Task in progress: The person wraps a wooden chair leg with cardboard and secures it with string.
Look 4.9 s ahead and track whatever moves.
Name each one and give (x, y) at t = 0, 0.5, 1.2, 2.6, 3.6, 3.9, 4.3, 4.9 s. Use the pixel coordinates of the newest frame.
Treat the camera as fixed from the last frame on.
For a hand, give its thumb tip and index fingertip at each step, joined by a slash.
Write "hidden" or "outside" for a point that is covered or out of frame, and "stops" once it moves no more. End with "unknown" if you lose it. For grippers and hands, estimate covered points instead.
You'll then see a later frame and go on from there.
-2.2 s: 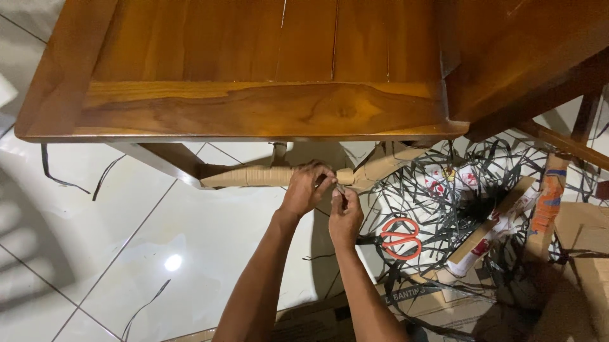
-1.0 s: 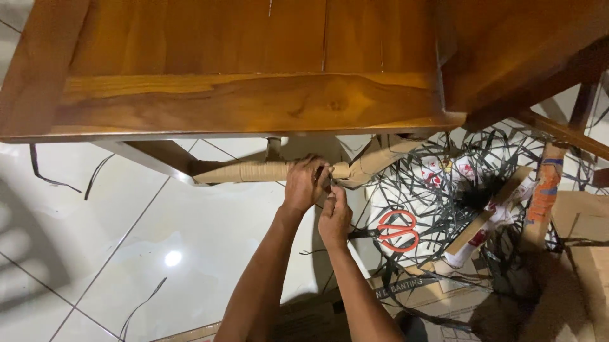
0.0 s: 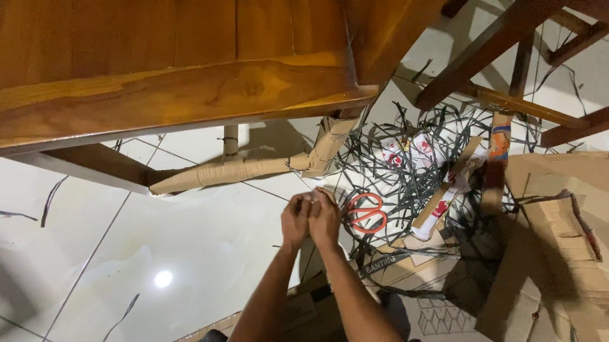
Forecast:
black plastic string: (308, 199) (293, 204) (258, 209) (274, 182) (260, 175) (261, 178) stops
small metal blade: hidden hidden (261, 213) (295, 155) hidden hidden hidden hidden
left hand: (309, 196)/(311, 199) (298, 201)/(296, 196) (254, 205)/(252, 197) (268, 163)/(267, 169) (260, 173)/(252, 173) (266, 182)/(253, 170) (272, 185)/(264, 171) (262, 173)/(266, 171)
right hand: (314, 201)/(311, 192) (294, 212)/(293, 208) (262, 223)/(263, 222) (282, 158)/(289, 155) (257, 157)/(274, 163) (263, 161)/(275, 159) (260, 165)/(273, 167) (252, 168)/(267, 173)

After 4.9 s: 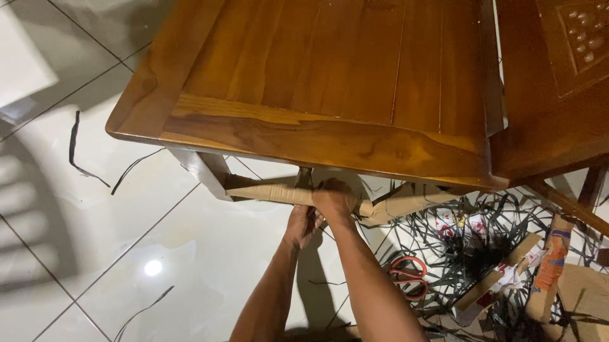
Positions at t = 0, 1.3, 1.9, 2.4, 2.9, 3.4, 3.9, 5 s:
left hand: (313, 199)/(316, 198) (311, 202)/(310, 199) (315, 223)/(314, 225) (314, 216)/(318, 213) (314, 204)/(316, 201) (315, 193)/(318, 196) (316, 194)/(314, 199) (309, 207)/(316, 199)
right hand: (311, 194)/(321, 202) (312, 196)/(322, 202) (321, 193)/(327, 203) (324, 195)/(329, 202) (322, 191)/(325, 199) (326, 202)/(326, 200) (321, 214)/(316, 207) (320, 206)/(317, 209)

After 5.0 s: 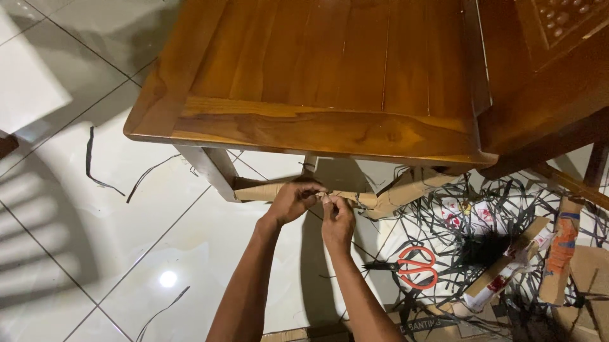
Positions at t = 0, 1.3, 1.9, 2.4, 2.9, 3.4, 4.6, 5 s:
black plastic string: (322, 195) (323, 199) (325, 199) (329, 200) (332, 202) (336, 199) (329, 198) (327, 200)
left hand: (317, 201)/(324, 193) (325, 186)/(321, 190) (324, 185)/(322, 183) (331, 188)/(321, 189) (327, 187)/(320, 193) (334, 191)/(330, 194) (328, 200)/(321, 202) (326, 199)/(320, 200)
right hand: (328, 199)/(326, 202) (325, 211)/(322, 211) (329, 217)/(329, 215) (343, 189)/(337, 191) (339, 189)/(335, 185) (342, 208)/(337, 213) (326, 206)/(330, 202) (326, 209)/(323, 206)

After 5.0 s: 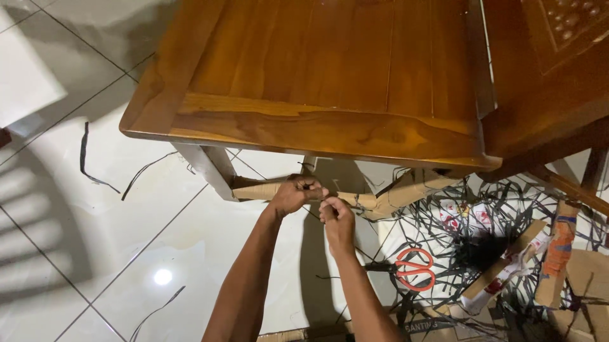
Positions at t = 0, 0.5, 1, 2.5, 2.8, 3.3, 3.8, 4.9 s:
left hand: (324, 195)/(318, 197) (318, 196)/(328, 192) (321, 195)/(323, 194) (321, 198)/(318, 195) (322, 198)/(321, 194) (316, 186)/(318, 187) (321, 183)/(320, 185) (318, 181)/(313, 191)

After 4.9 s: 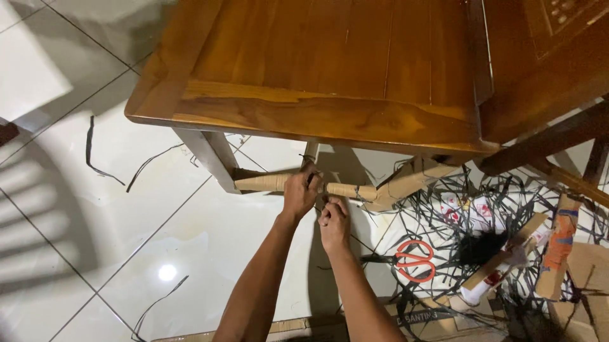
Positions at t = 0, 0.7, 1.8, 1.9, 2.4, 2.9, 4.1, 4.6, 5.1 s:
left hand: (320, 174)/(315, 185) (319, 194)/(318, 196) (318, 191)/(323, 187) (319, 190)/(322, 187) (321, 187)/(320, 187) (320, 190)/(319, 187) (317, 191)/(321, 189) (318, 190)/(322, 188) (320, 187)/(322, 186)
right hand: (327, 205)/(329, 203) (331, 197)/(334, 197) (327, 190)/(324, 191) (327, 190)/(325, 191) (325, 190)/(329, 190) (326, 189)/(323, 187) (326, 192)/(325, 191) (325, 192)/(323, 192) (329, 201)/(328, 198)

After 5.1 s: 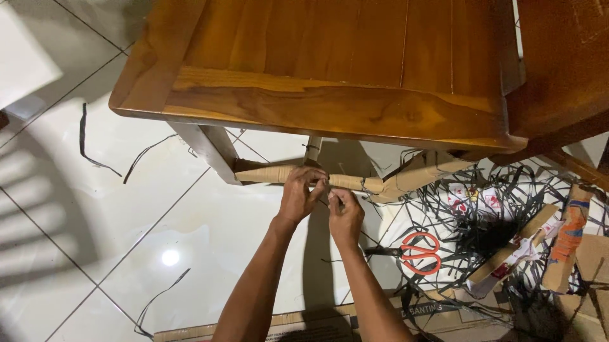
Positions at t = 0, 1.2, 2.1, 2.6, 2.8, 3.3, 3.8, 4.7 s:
black plastic string: hidden hidden (363, 222) (382, 239) (380, 232) (370, 235) (389, 234) (426, 231)
small metal blade: hidden hidden (385, 224) (401, 207) (401, 207) (384, 208) (376, 206) (448, 233)
left hand: (324, 182)/(326, 181) (328, 177)/(326, 178) (357, 217)/(358, 209) (378, 235)/(380, 232) (379, 230)/(380, 226) (373, 250)/(375, 237) (383, 264)/(377, 255) (426, 237)/(425, 235)
right hand: (334, 196)/(332, 193) (328, 209)/(327, 197) (385, 219)/(385, 213) (396, 220)/(395, 211) (393, 221)/(391, 211) (386, 226)/(379, 214) (382, 217)/(375, 213) (447, 225)/(449, 219)

